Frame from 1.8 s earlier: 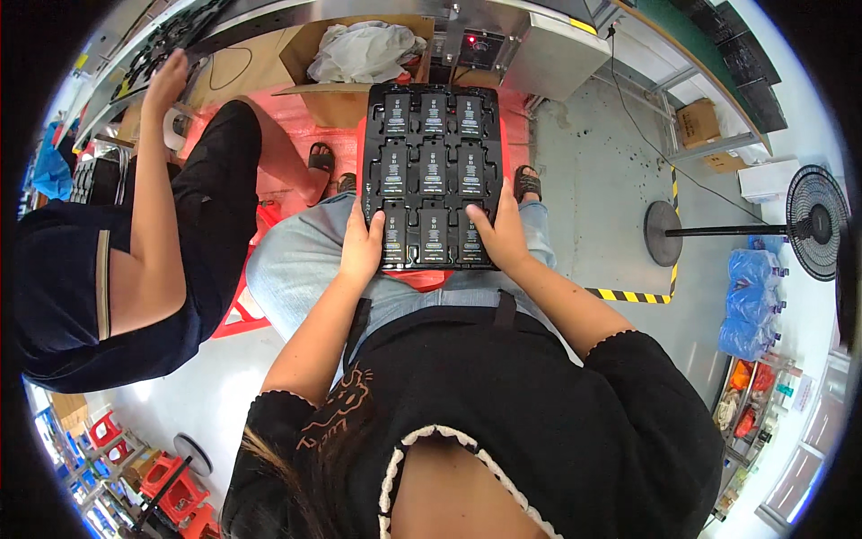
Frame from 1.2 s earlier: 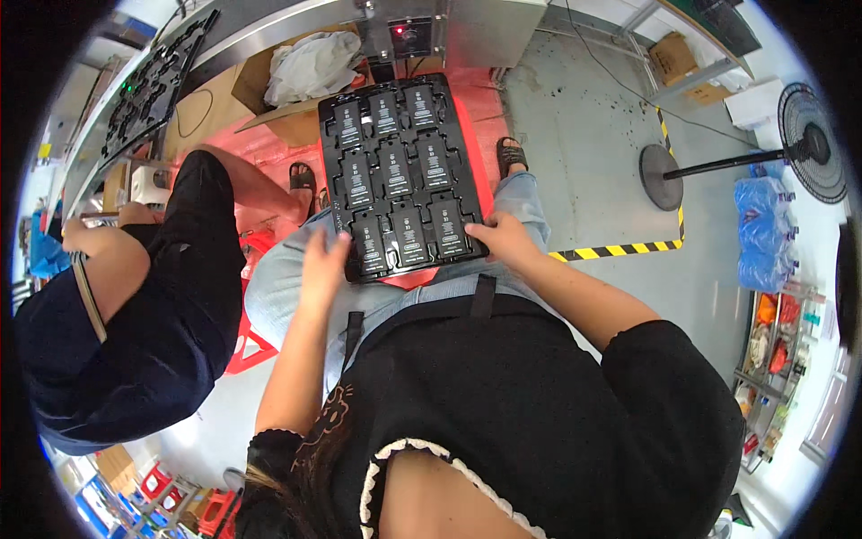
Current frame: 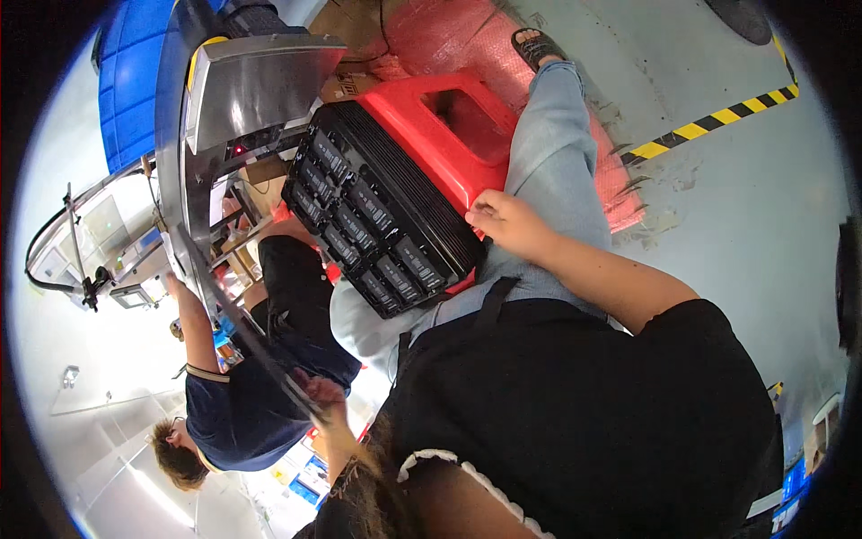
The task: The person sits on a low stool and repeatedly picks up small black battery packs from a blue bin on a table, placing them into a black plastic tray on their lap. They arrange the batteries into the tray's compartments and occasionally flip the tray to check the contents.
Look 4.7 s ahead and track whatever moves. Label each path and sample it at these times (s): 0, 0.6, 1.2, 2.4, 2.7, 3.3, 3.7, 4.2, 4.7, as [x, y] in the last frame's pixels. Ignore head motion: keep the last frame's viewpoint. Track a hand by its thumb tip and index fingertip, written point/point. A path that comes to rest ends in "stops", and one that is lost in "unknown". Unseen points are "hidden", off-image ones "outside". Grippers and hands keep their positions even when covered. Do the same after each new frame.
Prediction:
stack of filled black trays: [380, 209] [380, 209] [380, 209] [374, 223] [360, 232] [363, 227] [387, 201] hidden hidden
black plastic tray: [242, 323] [359, 220] [378, 199] [343, 244] [324, 235] [322, 233] [357, 210] [369, 210] [369, 210]
black battery pack: hidden hidden hidden hidden hidden hidden [150, 90] outside [140, 214]
black battery pack: hidden hidden hidden hidden hidden hidden [119, 199] [119, 199] [208, 189]
left hand: [289, 386]/[297, 375] [377, 284]/[357, 271] [405, 260]/[378, 243] [423, 223]/[413, 223] [404, 231]/[395, 232] [406, 228]/[395, 231] [468, 199]/[448, 203] [189, 176]/[175, 172] [167, 93]/[133, 85]
right hand: [463, 217]/[471, 215] [397, 208]/[413, 166] [429, 160]/[453, 147] [444, 229]/[429, 239] [482, 242]/[447, 224] [453, 246]/[429, 226] [505, 166]/[488, 135] [207, 4]/outside [152, 169]/[153, 154]

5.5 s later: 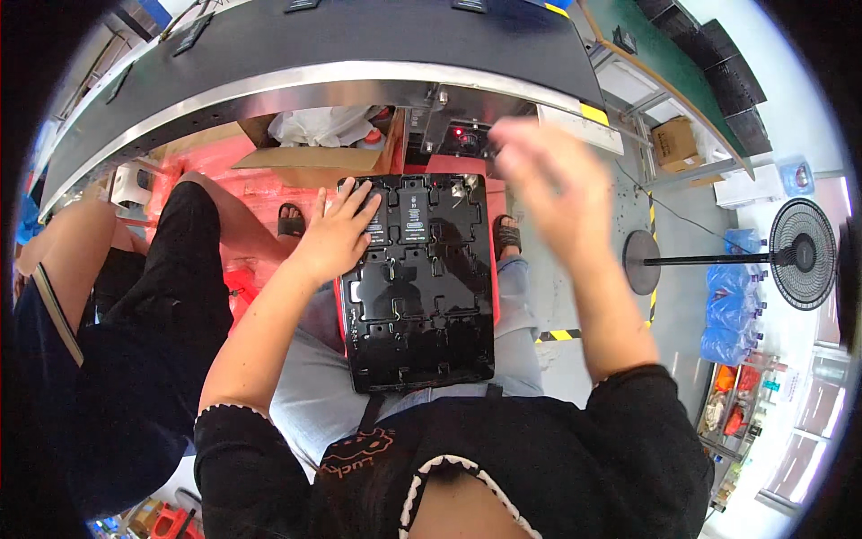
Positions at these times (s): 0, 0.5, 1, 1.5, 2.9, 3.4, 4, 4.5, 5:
black battery pack: [469, 4] [527, 11] [467, 214] [457, 209] stops
black battery pack: [302, 4] outside [449, 21] [375, 281] [377, 287] stops
black battery pack: [193, 35] [193, 35] [193, 35] hidden [474, 274] [456, 280] stops
black battery pack: [119, 84] [119, 84] [119, 84] [119, 84] hidden [418, 287] stops
black battery pack: hidden hidden hidden [155, 53] [155, 53] [155, 53] [155, 53] [484, 55] [430, 343]
black battery pack: hidden hidden hidden hidden hidden [137, 78] [137, 78] [205, 181] [306, 288]
left hand: [363, 241]/[375, 198] [389, 0]/outside [438, 38]/outside [376, 307]/[385, 248] unknown
right hand: [504, 153]/[501, 132] [512, 11]/[535, 15] [469, 213]/[478, 211] [448, 257]/[453, 220] [480, 289]/[477, 284] [463, 320]/[457, 287] [501, 14]/[517, 18] [476, 45]/[488, 62] [434, 361]/[446, 371]

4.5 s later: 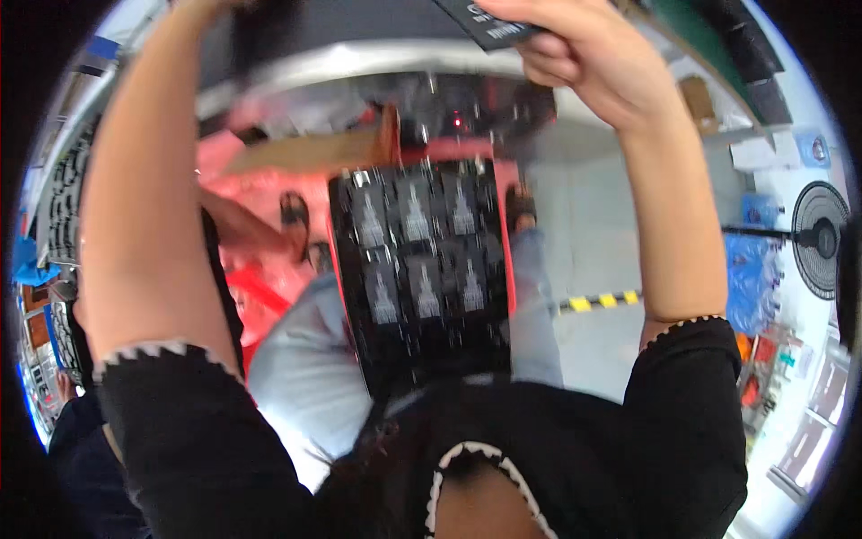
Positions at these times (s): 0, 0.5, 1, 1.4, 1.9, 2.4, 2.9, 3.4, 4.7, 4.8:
black plastic tray: [70, 195] [70, 195] [70, 195] [70, 195] [70, 195] [245, 91] [311, 231] [340, 309] [438, 285] [431, 287]
black battery pack: [488, 20] [446, 338] [444, 348] [439, 346] [438, 356] [438, 356] [438, 356] hidden hidden hidden
black battery pack: [177, 219] [306, 308] [399, 357] [399, 358] [399, 360] [398, 362] [398, 362] hidden hidden hidden
black battery pack: hidden hidden hidden hidden outside [493, 276] [473, 345] [479, 342] hidden hidden
right hand: [476, 11]/[494, 31] [451, 358]/[463, 366] [454, 334]/[457, 312] [458, 283]/[462, 267] outside [505, 275]/[526, 286] [482, 347]/[485, 354] [483, 347]/[493, 347] [519, 330]/[527, 303] [527, 340]/[531, 315]

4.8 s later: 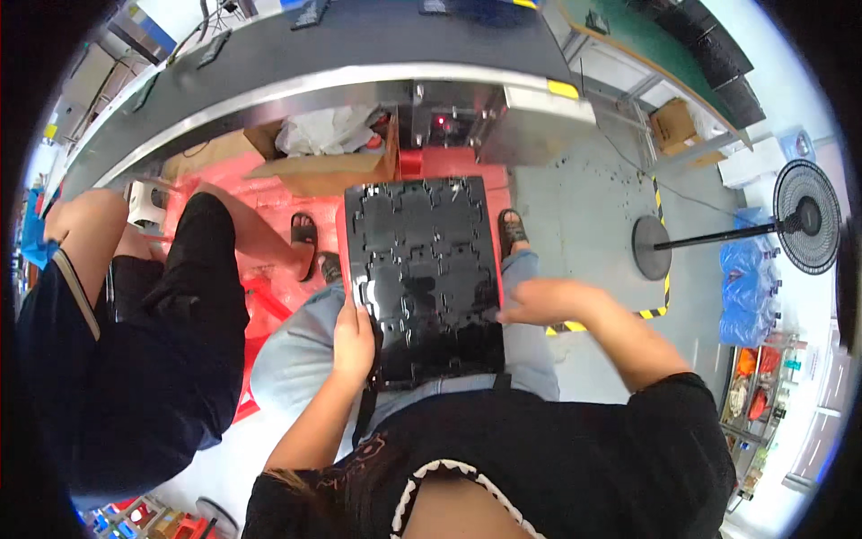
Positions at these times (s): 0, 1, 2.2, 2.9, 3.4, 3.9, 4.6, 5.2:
black battery pack: [435, 7] [415, 211] [416, 215] [424, 214] [423, 202] stops
black battery pack: [310, 15] hidden [375, 220] [379, 213] stops
black battery pack: [214, 50] hidden [438, 75] [460, 205] stops
black battery pack: [144, 93] [144, 93] [144, 93] [144, 93] [494, 16] [440, 269] [424, 276] [428, 271]
black battery pack: hidden hidden [164, 83] [164, 83] hidden hidden [400, 226] [389, 278]
left hand: [363, 306]/[355, 288] [423, 20]/outside [411, 243]/[422, 208] [418, 218]/[428, 192] [365, 10]/outside [438, 11]/outside [378, 260]/[408, 176] [396, 297]/[397, 260]
right hand: [513, 325]/[517, 307] [430, 236]/[413, 175] [454, 88]/[421, 31] [468, 206]/[450, 187] [504, 17]/outside [452, 297]/[429, 226] [438, 297]/[424, 275] [388, 225]/[378, 194]

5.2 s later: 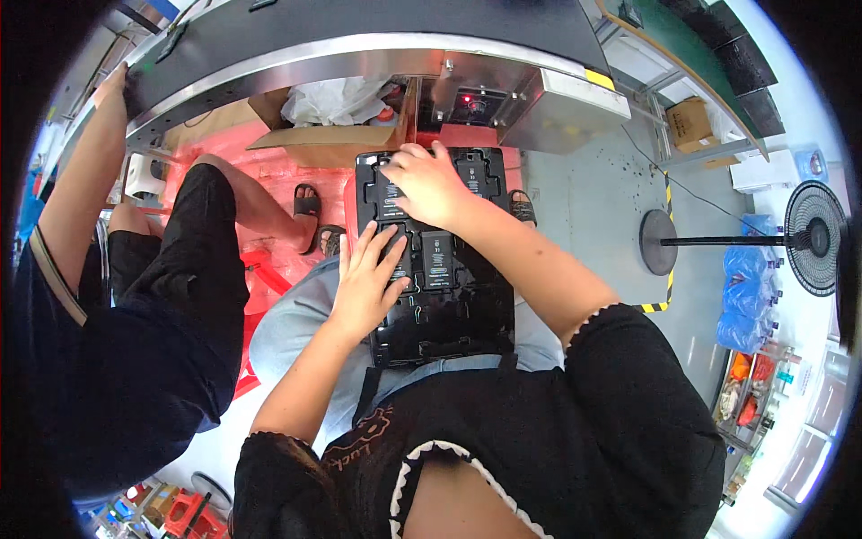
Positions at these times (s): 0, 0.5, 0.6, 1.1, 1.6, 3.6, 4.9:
black plastic tray: hidden hidden hidden [128, 113] [128, 113] [128, 113] [391, 273]
black battery pack: [264, 3] outside outside [484, 233] [472, 255] [469, 251] hidden
black battery pack: [171, 42] [171, 42] [171, 42] [267, 180] [394, 320] [397, 333] hidden
black battery pack: hidden [218, 5] [218, 5] hidden hidden [475, 322] hidden
left hand: [401, 281]/[404, 243] [381, 130]/[389, 98] [388, 33]/outside outside [399, 350]/[416, 288] [480, 144]/[500, 64] [294, 263]/[306, 250]
right hand: [394, 206]/[384, 173] outside [548, 11]/outside [497, 253]/[481, 188] [479, 268]/[470, 228] [484, 308]/[484, 291] [415, 305]/[411, 255]

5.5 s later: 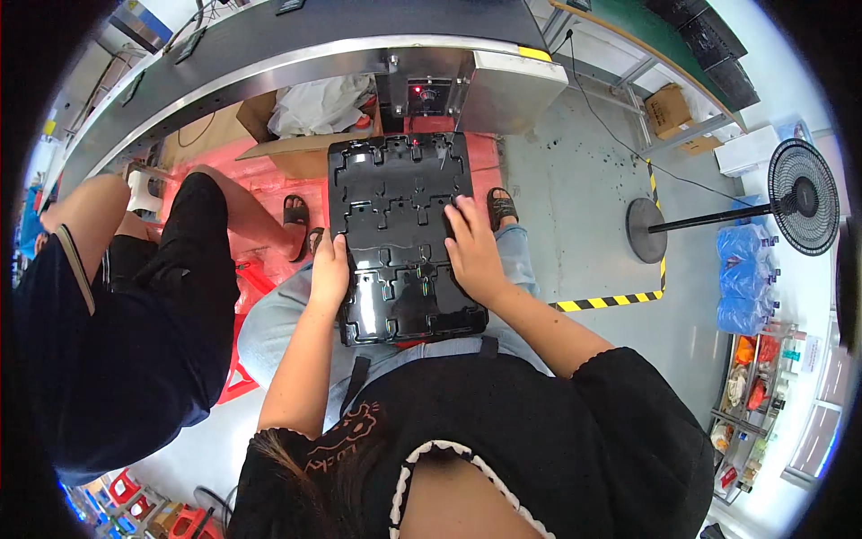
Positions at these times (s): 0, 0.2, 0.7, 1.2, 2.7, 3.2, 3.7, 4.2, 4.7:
black battery pack: [291, 5] [291, 5] [291, 5] [291, 5] [413, 173] [406, 183] [403, 175] [398, 165] [398, 165]
black battery pack: [190, 44] [190, 44] [190, 44] [190, 44] [361, 180] [361, 177] [360, 173] stops
black battery pack: [131, 89] [131, 89] [131, 89] [131, 89] [131, 89] outside outside [487, 127] [440, 183]
black battery pack: hidden hidden hidden [139, 77] [139, 77] [139, 77] [139, 77] [249, 168] [361, 253]
left hand: [339, 234]/[337, 224] [337, 227]/[333, 226] [347, 240]/[343, 244] [320, 226]/[309, 206] [367, 210]/[376, 156] [402, 210]/[403, 169] [413, 171]/[423, 148] outside [366, 273]/[370, 208]
right hand: [444, 240]/[451, 207] [454, 224]/[475, 197] [465, 239]/[467, 225] [508, 168]/[506, 169] [419, 163]/[408, 140] [406, 131]/[408, 125] outside [497, 60]/[480, 48] [437, 195]/[424, 162]

